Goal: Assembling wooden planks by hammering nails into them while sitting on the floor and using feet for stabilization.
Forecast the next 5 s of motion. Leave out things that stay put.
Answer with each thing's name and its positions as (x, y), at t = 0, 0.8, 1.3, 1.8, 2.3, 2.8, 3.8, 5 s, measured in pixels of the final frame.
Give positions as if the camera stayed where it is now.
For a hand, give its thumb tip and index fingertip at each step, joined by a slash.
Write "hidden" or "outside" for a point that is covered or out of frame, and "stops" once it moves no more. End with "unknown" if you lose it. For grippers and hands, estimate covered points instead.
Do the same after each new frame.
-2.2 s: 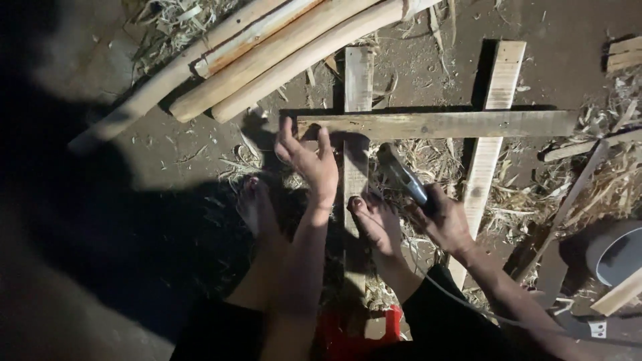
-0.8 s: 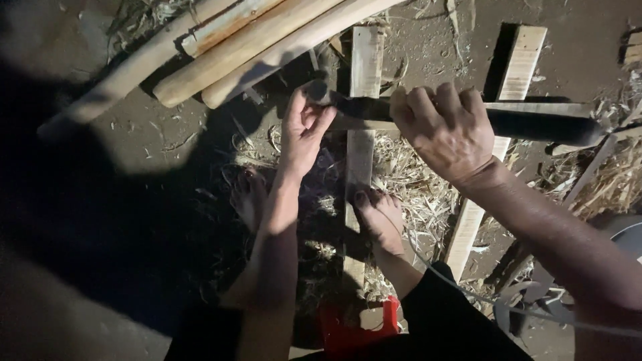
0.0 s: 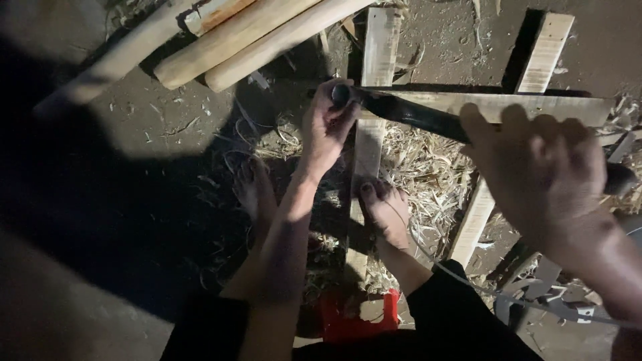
claw hammer with black handle: (456, 128) (466, 127) (459, 123) (448, 120) (471, 156) (440, 185) (451, 165) (451, 165)
left hand: (359, 110)/(346, 81) (322, 71)/(321, 83) (319, 71)/(319, 85) (320, 63)/(318, 73) (364, 81)/(358, 77) (402, 95)/(399, 88) (457, 199)/(454, 188) (434, 200)/(431, 197)
right hand: (462, 104)/(501, 97) (495, 144)/(492, 104) (489, 142)/(491, 106) (486, 161)/(486, 127) (471, 218)/(469, 208) (436, 232)/(440, 222) (480, 217)/(478, 207) (597, 219)/(601, 220)

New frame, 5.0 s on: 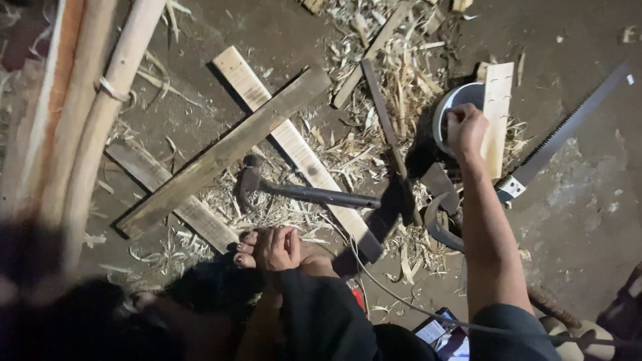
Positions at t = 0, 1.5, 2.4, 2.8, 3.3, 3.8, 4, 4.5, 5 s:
claw hammer with black handle: (296, 192) (296, 192) (301, 195) (285, 194) (275, 183) (287, 175) (274, 188) (192, 216) (188, 216)
left hand: (296, 229)/(294, 228) (224, 230)/(220, 227) (166, 215)/(165, 215) (166, 215)/(166, 215) (168, 215)/(168, 215) stops
right hand: (450, 116)/(452, 115) (292, 189)/(268, 185) (284, 203)/(283, 192) (269, 195)/(271, 192) (272, 192)/(270, 186) (284, 188)/(284, 165) (264, 204)/(267, 183) (195, 227)/(196, 215) (189, 226)/(195, 221)

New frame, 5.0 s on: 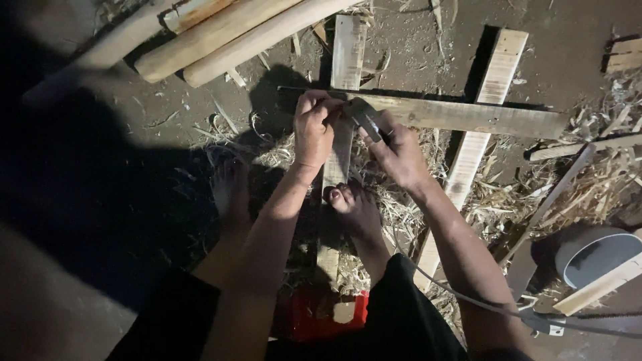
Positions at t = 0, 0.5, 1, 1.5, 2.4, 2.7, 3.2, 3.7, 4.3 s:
claw hammer with black handle: (369, 122) (398, 125) (398, 130) (376, 130) (365, 131) (370, 132) (367, 135) (369, 131) (358, 134)
small metal nail: hidden hidden (340, 93) (340, 88) (348, 89) (348, 90) (353, 92) (350, 89) (348, 91)
left hand: (343, 105)/(343, 106) (330, 105)/(336, 103) (338, 98)/(326, 86) (338, 93)/(326, 85) (340, 92)/(330, 87) stops
right hand: (362, 131)/(366, 131) (377, 122)/(373, 127) (384, 126)/(384, 130) (368, 129)/(373, 131) (362, 122)/(361, 103) (367, 122)/(369, 116) (367, 124)/(368, 123) (366, 120)/(367, 121) (362, 118)/(358, 112)

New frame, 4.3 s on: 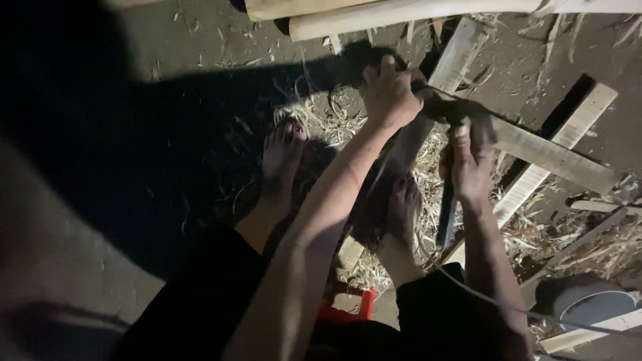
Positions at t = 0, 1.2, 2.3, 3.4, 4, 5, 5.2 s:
claw hammer with black handle: (461, 140) (494, 177) (475, 164) (497, 140) (493, 134) (481, 146) (485, 150)
left hand: (426, 90)/(417, 84) (432, 109)/(447, 98) (425, 98)/(420, 72) (430, 106)/(414, 73) (434, 107)/(409, 75) (427, 104)/(408, 76) (429, 104)/(408, 71)
right hand: (475, 126)/(463, 118) (533, 156)/(491, 162) (502, 111)/(478, 129) (490, 121)/(488, 101) (485, 119)/(479, 110) (510, 112)/(475, 138) (511, 115)/(481, 142)

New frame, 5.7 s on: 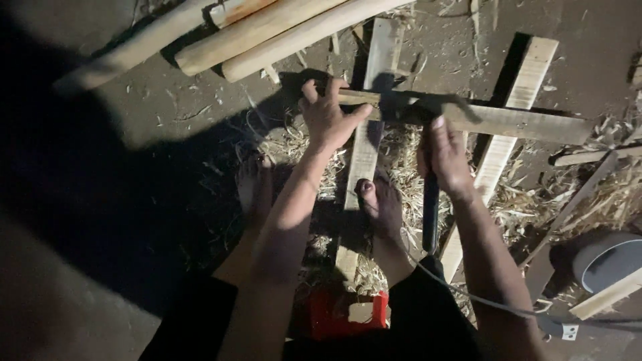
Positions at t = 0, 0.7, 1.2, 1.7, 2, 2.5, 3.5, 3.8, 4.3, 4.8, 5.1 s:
claw hammer with black handle: (431, 150) (413, 131) (399, 136) (408, 131) (408, 133) (410, 128) (440, 201) (427, 197) (424, 166) (406, 119) (394, 121)
left hand: (367, 109)/(345, 88) (362, 107)/(350, 86) (355, 110)/(354, 91) (363, 107)/(352, 89) (363, 107)/(352, 87) (364, 104)/(351, 86) (378, 106)/(358, 77) (384, 107)/(373, 84) (358, 105)/(311, 79) (353, 99)/(308, 92) (352, 96)/(309, 92)
right hand: (441, 106)/(417, 143) (394, 125)/(392, 111) (389, 120)/(382, 111) (399, 116)/(391, 107) (395, 128)/(396, 122) (400, 115)/(393, 111) (428, 189)/(427, 195) (404, 186)/(419, 198) (411, 165)/(411, 178) (395, 127)/(403, 140) (379, 127)/(387, 132)

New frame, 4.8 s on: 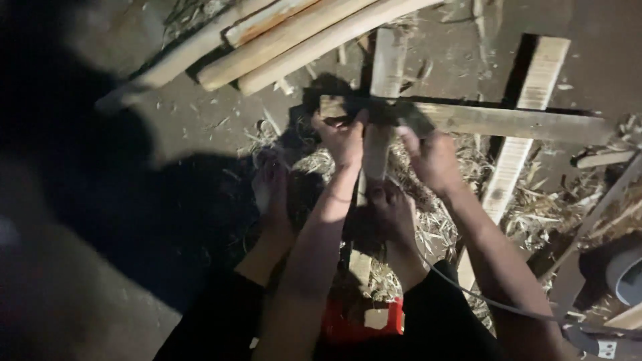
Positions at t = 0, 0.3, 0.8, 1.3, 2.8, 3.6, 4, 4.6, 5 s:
claw hammer with black handle: (413, 125) (400, 127) (422, 124) (416, 139) (411, 138) (428, 149) (426, 148) (413, 152) (431, 147)
right hand: (402, 133)/(412, 145) (385, 134)/(394, 138) (404, 120)/(403, 128) (406, 115)/(402, 135) (399, 126)/(396, 155) (454, 115)/(426, 143) (449, 109)/(424, 130) (439, 118)/(417, 143) (446, 110)/(422, 141)

